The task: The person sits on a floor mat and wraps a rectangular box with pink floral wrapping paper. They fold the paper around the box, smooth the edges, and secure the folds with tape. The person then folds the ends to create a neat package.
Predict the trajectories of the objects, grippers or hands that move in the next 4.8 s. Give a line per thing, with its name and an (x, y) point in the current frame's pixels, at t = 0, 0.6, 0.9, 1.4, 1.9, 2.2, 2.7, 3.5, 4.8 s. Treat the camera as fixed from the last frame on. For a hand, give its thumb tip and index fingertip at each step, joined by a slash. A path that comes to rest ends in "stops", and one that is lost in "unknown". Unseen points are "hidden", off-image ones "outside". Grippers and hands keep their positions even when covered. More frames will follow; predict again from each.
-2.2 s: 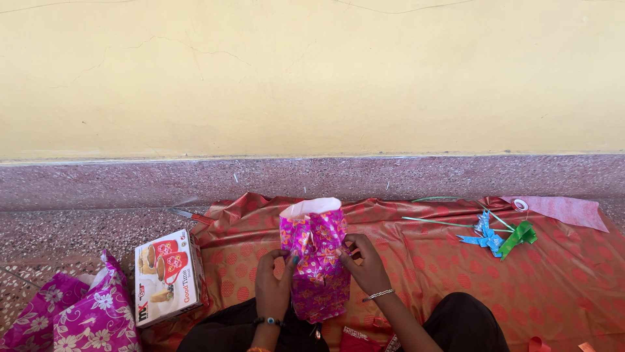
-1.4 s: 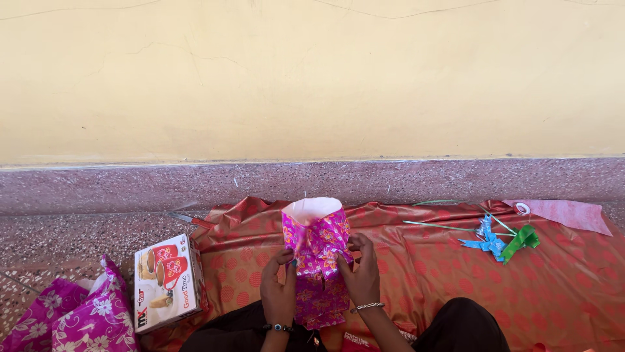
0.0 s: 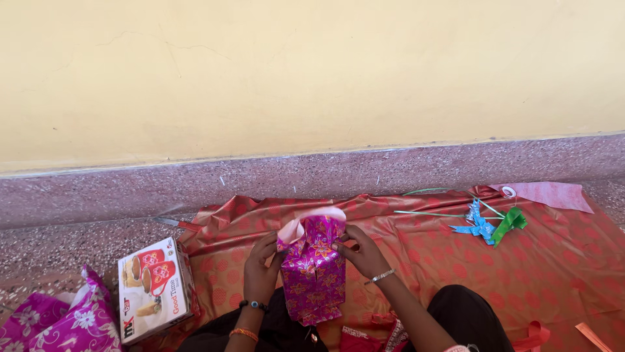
left hand: (282, 253)/(281, 239) (277, 252)/(280, 252) (288, 266)/(290, 247) (286, 266)/(288, 256) (291, 266)/(276, 249) (281, 252)/(278, 250) (289, 256)/(281, 253) (282, 255)/(280, 251) (290, 261)/(280, 255)
right hand: (333, 247)/(336, 231) (336, 246)/(334, 236) (338, 246)/(336, 235) (339, 250)/(333, 240) (327, 250)/(337, 234) (331, 242)/(332, 237) (329, 239)/(338, 218) (340, 242)/(341, 234) (338, 242)/(331, 240)

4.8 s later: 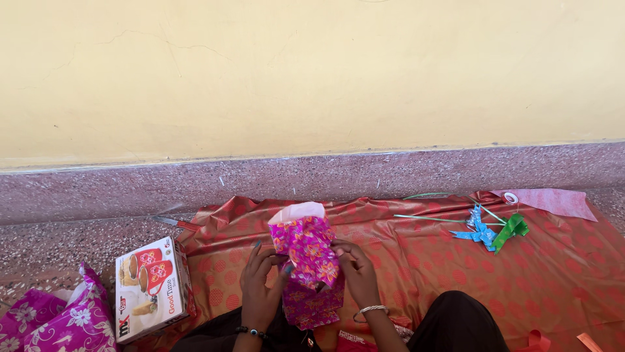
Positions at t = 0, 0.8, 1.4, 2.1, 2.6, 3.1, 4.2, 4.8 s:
box wrapped in pink floral paper: (309, 265) (307, 265) (306, 263) (307, 268) (304, 267) (305, 264) (307, 273) (307, 281)
left hand: (290, 270)/(280, 263) (285, 251)/(282, 243) (286, 264)/(274, 251) (286, 266)/(280, 261) (296, 270)/(282, 257) (286, 271)/(280, 265) (283, 266)/(277, 250) (278, 273)/(286, 262)
right hand: (339, 251)/(332, 248) (326, 255)/(335, 226) (331, 247)/(335, 226) (317, 220)/(311, 209) (312, 225)/(312, 218) (335, 252)/(340, 231) (328, 249)/(334, 242) (326, 251)/(331, 232)

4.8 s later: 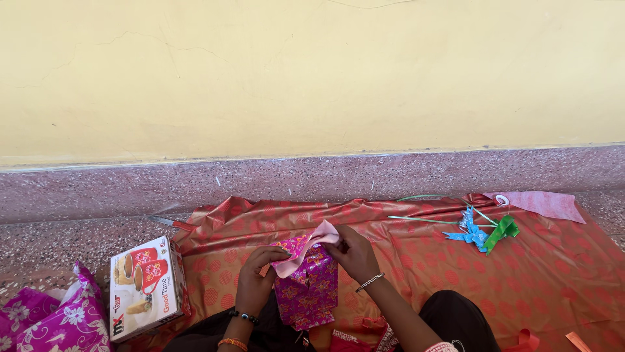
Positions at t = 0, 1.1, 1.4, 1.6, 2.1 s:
left hand: (277, 268)/(286, 256) (278, 299)/(283, 287) (278, 297)/(282, 286) (271, 277)/(277, 272) (285, 269)/(270, 227)
right hand: (325, 247)/(330, 228) (349, 278)/(344, 260) (350, 277)/(343, 264) (347, 269)/(341, 256) (338, 227)/(336, 215)

